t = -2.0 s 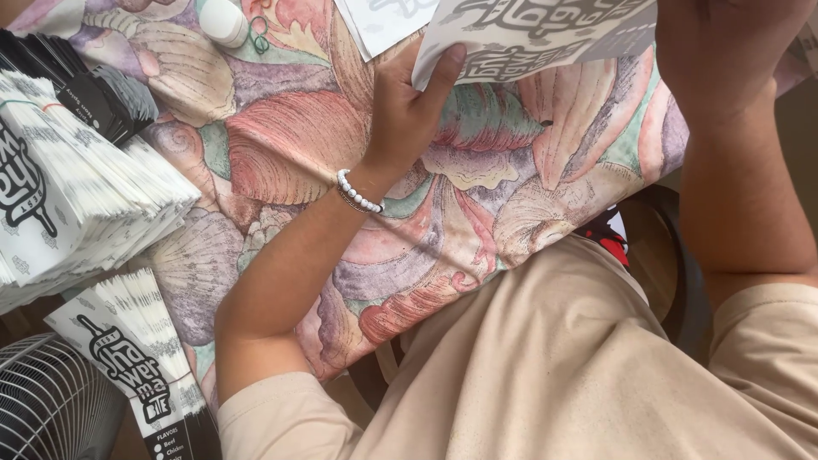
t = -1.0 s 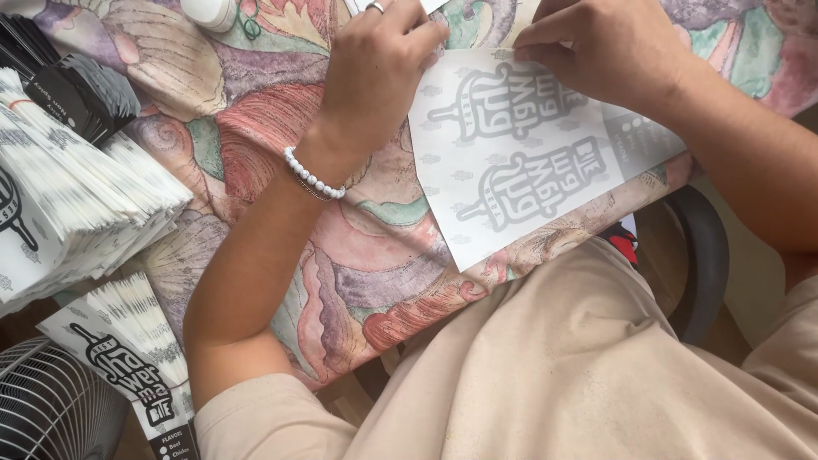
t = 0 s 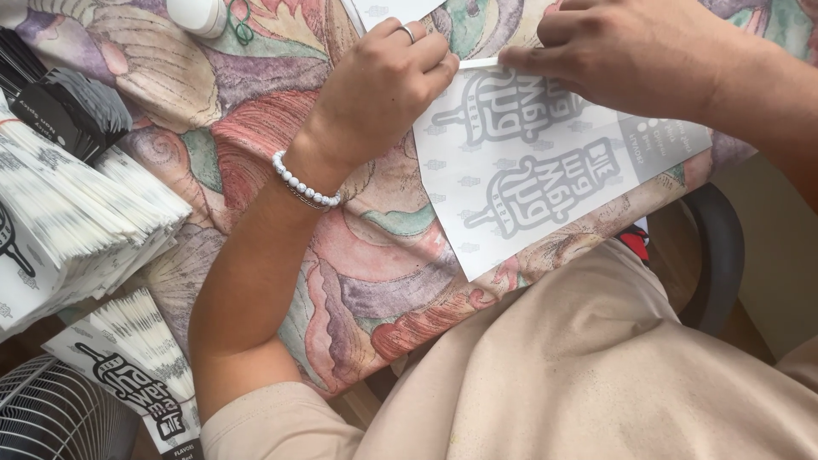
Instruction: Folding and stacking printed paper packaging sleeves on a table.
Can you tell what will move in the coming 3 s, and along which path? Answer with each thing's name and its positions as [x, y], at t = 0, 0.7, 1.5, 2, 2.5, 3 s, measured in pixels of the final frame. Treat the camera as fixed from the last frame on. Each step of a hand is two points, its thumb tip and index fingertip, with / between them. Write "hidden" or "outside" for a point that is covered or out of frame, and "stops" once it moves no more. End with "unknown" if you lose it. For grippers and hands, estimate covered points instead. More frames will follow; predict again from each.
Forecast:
printed white paper sleeve: [543, 153] [542, 150] [554, 150] [560, 158] [550, 147] [547, 153]
left hand: [429, 55]/[434, 76] [405, 70]/[391, 82] [464, 114]/[485, 61] [469, 102]/[519, 66] [472, 101]/[528, 60] [469, 86]/[495, 55]
right hand: [574, 53]/[512, 58] [572, 45]/[480, 54] [685, 46]/[664, 44] [679, 53]/[581, 56] [724, 54]/[684, 46] [573, 87]/[549, 69]

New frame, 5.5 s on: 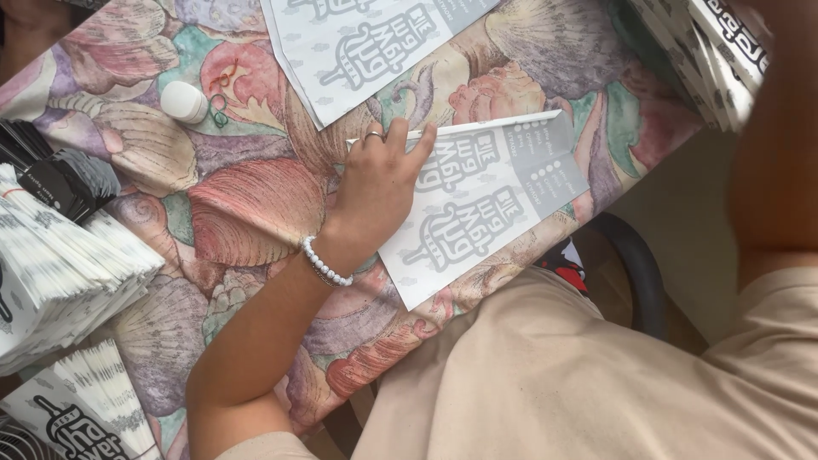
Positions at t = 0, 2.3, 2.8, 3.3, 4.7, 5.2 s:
printed white paper sleeve: [470, 198] [480, 129] [455, 114] [474, 140] [449, 135] [449, 141]
left hand: [398, 161]/[430, 128] [394, 144]/[373, 71] [366, 133]/[371, 119] [390, 193]/[395, 187] [350, 138]/[341, 113] [347, 136]/[347, 127]

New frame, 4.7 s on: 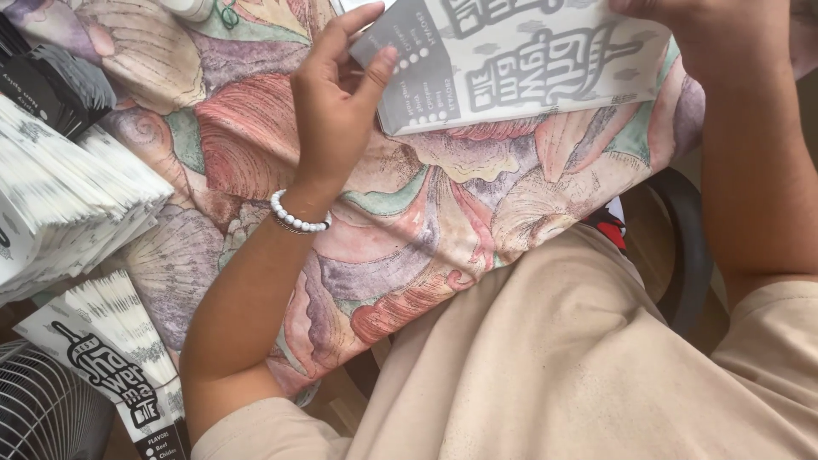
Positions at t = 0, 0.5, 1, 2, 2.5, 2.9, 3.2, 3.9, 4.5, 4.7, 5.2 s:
printed white paper sleeve: [518, 51] [517, 59] [520, 65] [541, 74] [532, 65] [528, 69] [526, 70] [527, 78] [525, 78] [527, 77] [489, 90]
left hand: [391, 50]/[382, 13] [388, 46]/[389, 35] [382, 53]/[385, 29] [424, 135]/[437, 133] [422, 131]/[429, 126] [420, 131]/[426, 134] [417, 132]/[425, 135] [418, 133]/[422, 139] [414, 137]/[425, 136] [413, 137]/[427, 134] [421, 148]/[430, 136]

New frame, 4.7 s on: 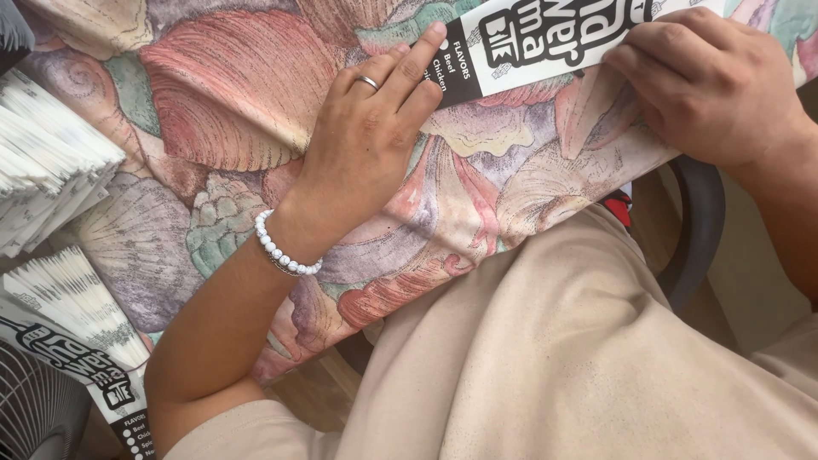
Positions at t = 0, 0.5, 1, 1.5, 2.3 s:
printed white paper sleeve: [556, 32] [508, 47] [561, 30] [570, 21] [554, 21]
left hand: [413, 104]/[430, 101] [422, 116]/[434, 102] [413, 109]/[446, 95] [413, 117]/[492, 74] [416, 113]/[497, 75]
right hand: [636, 47]/[614, 54] [504, 54]/[480, 27] [704, 132]/[675, 123] [660, 42]/[618, 46] [607, 23]/[574, 3]

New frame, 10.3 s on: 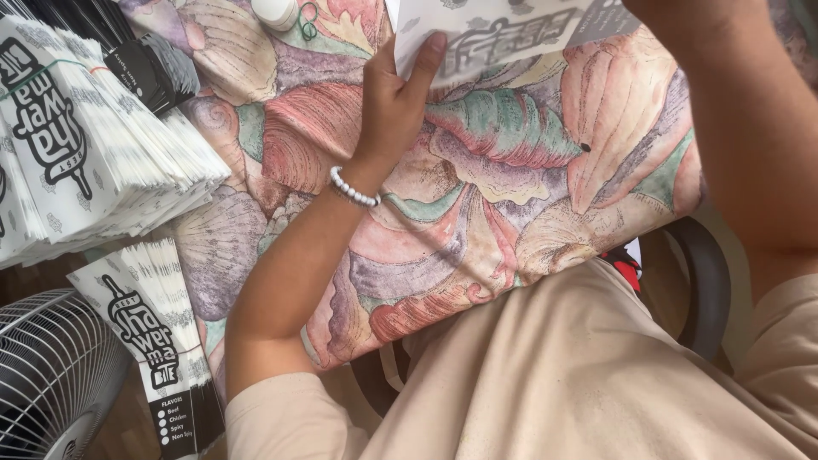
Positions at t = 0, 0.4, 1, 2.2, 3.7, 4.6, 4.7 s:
printed white paper sleeve: [505, 36] [542, 157] [528, 153] [533, 149] [547, 152] stops
left hand: [439, 46]/[455, 45] [431, 82]/[409, 33] [432, 66]/[440, 70] [454, 60]/[442, 71] [455, 119]/[498, 71] [460, 115]/[510, 75] [465, 118]/[511, 74]

